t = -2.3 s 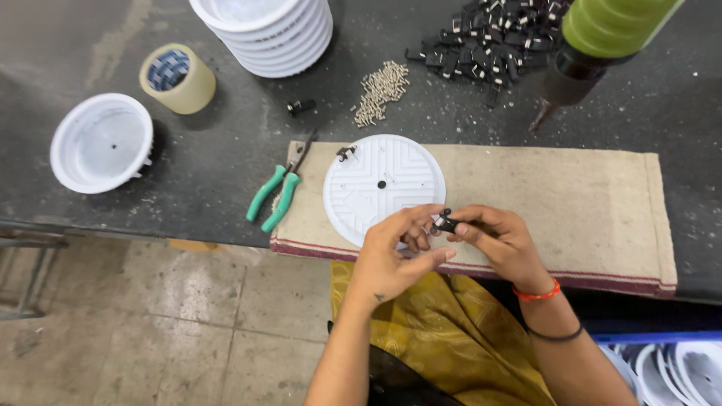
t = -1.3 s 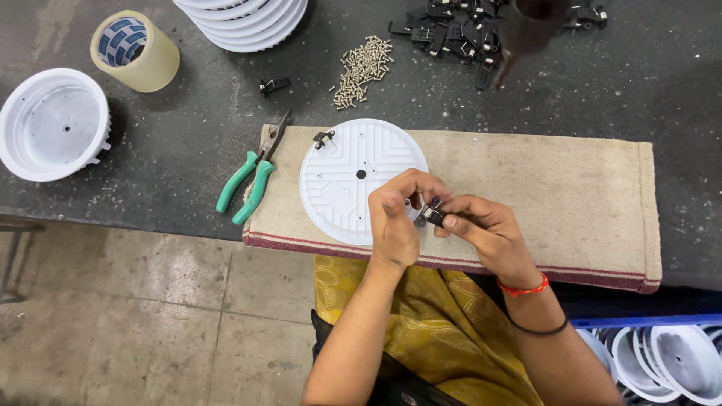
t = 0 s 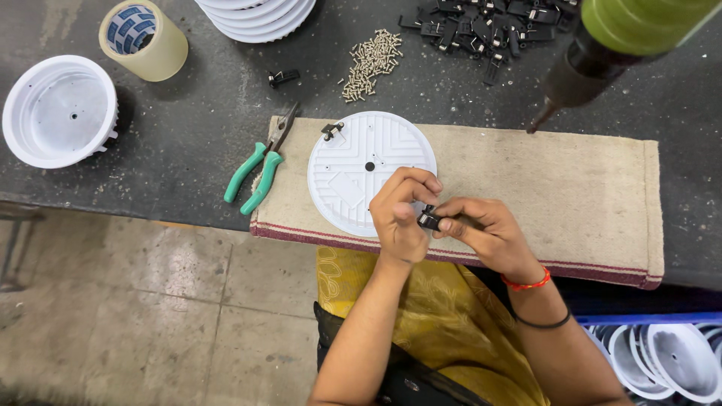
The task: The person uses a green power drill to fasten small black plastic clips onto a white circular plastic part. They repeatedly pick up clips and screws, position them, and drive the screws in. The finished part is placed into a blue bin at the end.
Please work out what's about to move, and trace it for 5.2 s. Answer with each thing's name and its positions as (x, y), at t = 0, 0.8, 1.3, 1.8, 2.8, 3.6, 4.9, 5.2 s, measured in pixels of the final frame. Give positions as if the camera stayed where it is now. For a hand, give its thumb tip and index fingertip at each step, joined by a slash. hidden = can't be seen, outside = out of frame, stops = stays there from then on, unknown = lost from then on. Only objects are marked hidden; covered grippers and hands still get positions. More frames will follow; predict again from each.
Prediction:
black plastic spring clip: (429, 219) (435, 235) (432, 254) (428, 223) (420, 209) (417, 216) hidden hidden
left hand: (399, 209)/(431, 203) (420, 244)/(428, 229) (425, 271)/(425, 243) (417, 219)/(391, 180) (408, 201)/(399, 174) (406, 200)/(403, 176) (417, 214)/(420, 193) (419, 216)/(421, 193)
right hand: (446, 226)/(437, 222) (449, 242)/(444, 226) (442, 262)/(433, 245) (418, 234)/(431, 229) (421, 227)/(442, 224) (421, 189)/(421, 180) (390, 69)/(400, 59) (402, 74)/(402, 67)

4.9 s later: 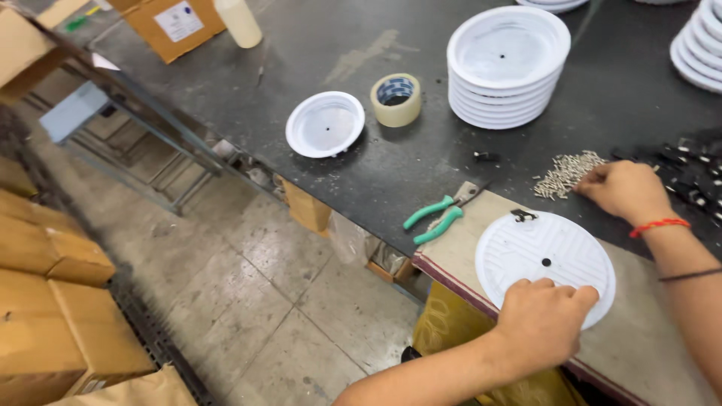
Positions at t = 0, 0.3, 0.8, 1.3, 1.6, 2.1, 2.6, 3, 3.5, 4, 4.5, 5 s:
small silver screw: hidden hidden (592, 208) (580, 320) (578, 321) hidden hidden hidden hidden hidden hidden hidden
left hand: (567, 326)/(579, 309) (566, 329)/(579, 309) (568, 322)/(579, 310) (567, 324)/(565, 318) (563, 323)/(565, 316) (564, 326)/(564, 314) (560, 320)/(562, 309) (557, 319)/(564, 310) (555, 318)/(565, 310) (556, 319)/(564, 311) (561, 317)/(561, 307) (521, 260)/(518, 250)
right hand: (572, 186)/(585, 182) (583, 195)/(584, 189) (594, 211)/(598, 203) (598, 329)/(609, 325) (586, 325)/(596, 321) (612, 310)/(614, 300) unknown

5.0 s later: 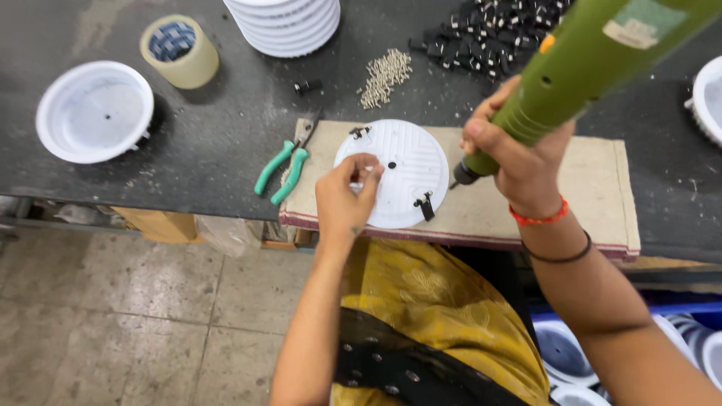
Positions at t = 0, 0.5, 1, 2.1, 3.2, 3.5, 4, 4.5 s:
green power drill: (570, 73) (619, 44) (613, 53) (588, 89) (557, 98) (552, 94) (531, 105) (512, 109)
left hand: (375, 168)/(370, 161) (356, 88)/(361, 84) (356, 84)/(359, 75) (409, 203)/(402, 191) (415, 213)/(408, 195) (416, 212)/(409, 195) (407, 214)/(397, 186) (401, 210)/(396, 171)
right hand: (476, 120)/(494, 103) (511, 114)/(534, 91) (506, 119)/(529, 99) (499, 140)/(520, 123) (453, 148)/(474, 132) (448, 148)/(465, 134) (428, 160)/(448, 141) (417, 165)/(433, 149)

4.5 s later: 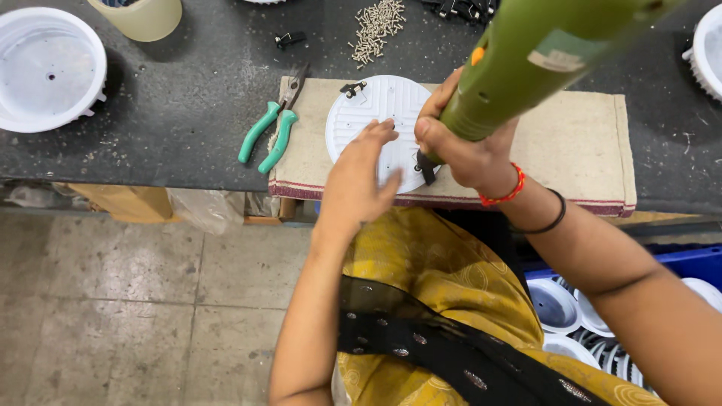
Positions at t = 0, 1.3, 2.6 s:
white circular plastic housing: (386, 132) (399, 175) hidden
green power drill: (525, 56) outside hidden
left hand: (400, 174)/(394, 132) (400, 198)/(415, 161) (403, 276)/(411, 252)
right hand: (423, 121)/(441, 103) (439, 178)/(454, 158) (414, 280)/(413, 258)

